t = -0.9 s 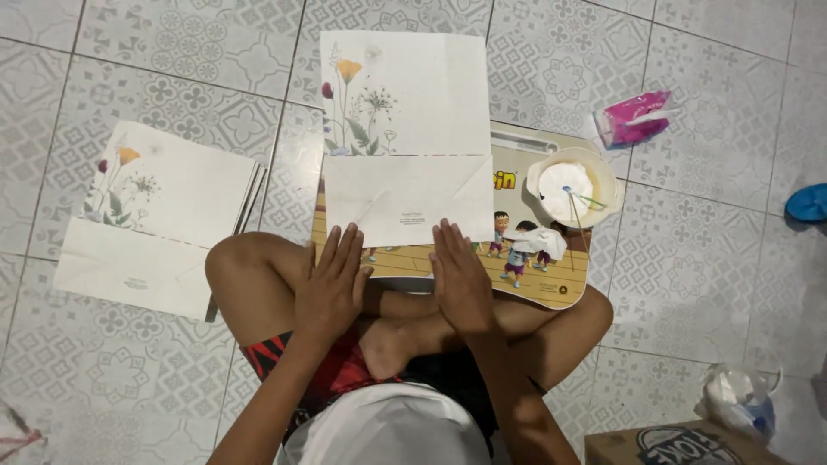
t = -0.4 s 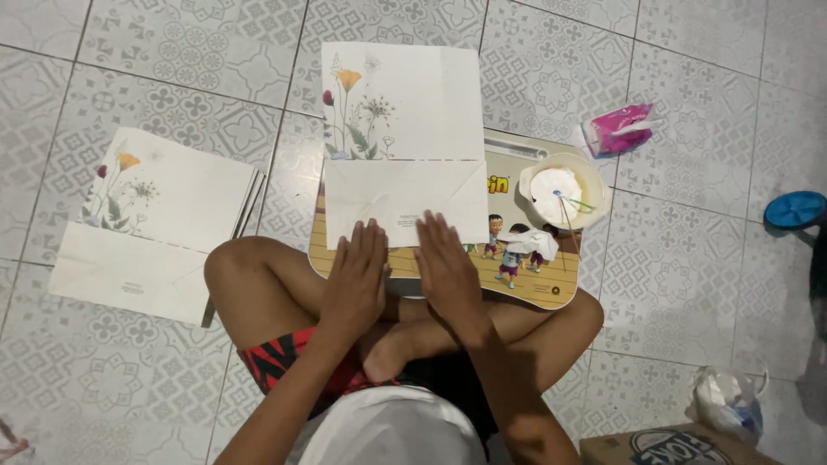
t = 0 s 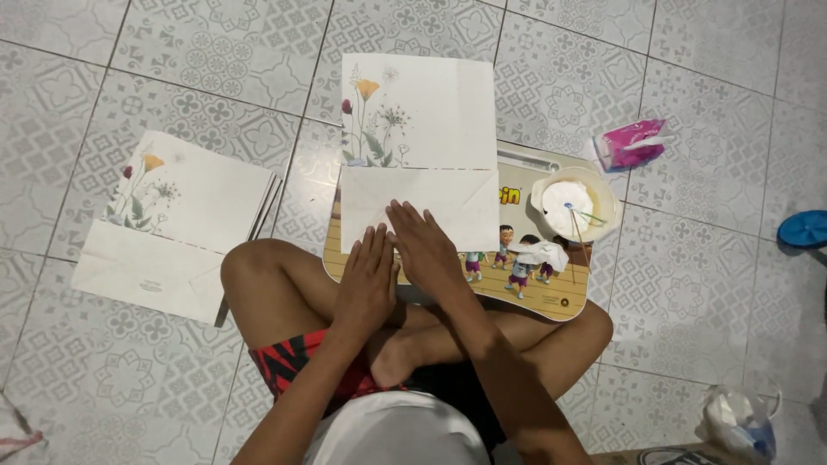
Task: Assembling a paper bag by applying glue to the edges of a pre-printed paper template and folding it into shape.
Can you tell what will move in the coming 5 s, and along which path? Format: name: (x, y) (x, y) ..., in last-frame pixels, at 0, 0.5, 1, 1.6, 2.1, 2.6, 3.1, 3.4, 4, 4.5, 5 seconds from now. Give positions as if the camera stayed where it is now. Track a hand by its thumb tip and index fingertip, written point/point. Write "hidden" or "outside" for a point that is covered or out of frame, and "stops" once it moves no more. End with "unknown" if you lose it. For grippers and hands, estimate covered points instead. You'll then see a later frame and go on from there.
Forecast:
white floral paper bag: (419, 152) (419, 152) (419, 152) (419, 152) (422, 166) (401, 179) (259, 188) (186, 211) (185, 235) stops
left hand: (397, 262)/(391, 234) (380, 270)/(365, 237) (386, 279)/(374, 244) (365, 256)/(331, 222) (358, 254)/(332, 227) (327, 259)/(328, 258) (196, 266)/(197, 271) (149, 298)/(129, 299) (182, 316)/(143, 325) (205, 297)/(179, 300) (221, 292)/(189, 298)
right hand: (390, 236)/(387, 208) (456, 266)/(461, 238) (451, 276)/(453, 246) (468, 250)/(474, 229) (495, 115)/(502, 87) (465, 114)/(467, 99) (357, 112)/(364, 100) (288, 144)/(291, 130) (266, 187)/(272, 170) (277, 208)/(275, 176) (276, 210)/(270, 181)

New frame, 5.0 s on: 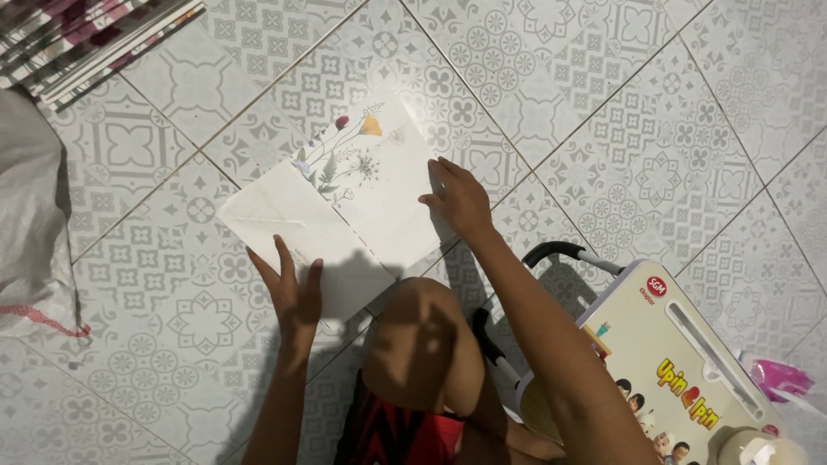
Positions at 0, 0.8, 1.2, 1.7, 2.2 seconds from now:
left hand: (323, 257)/(278, 235) (306, 248)/(290, 216) (305, 246)/(291, 213) (457, 278)/(471, 257) (558, 339)/(575, 326)
right hand: (422, 200)/(432, 163) (348, 261)/(345, 214) (350, 255)/(345, 213) (480, 304)/(493, 262) (603, 391)/(627, 372)

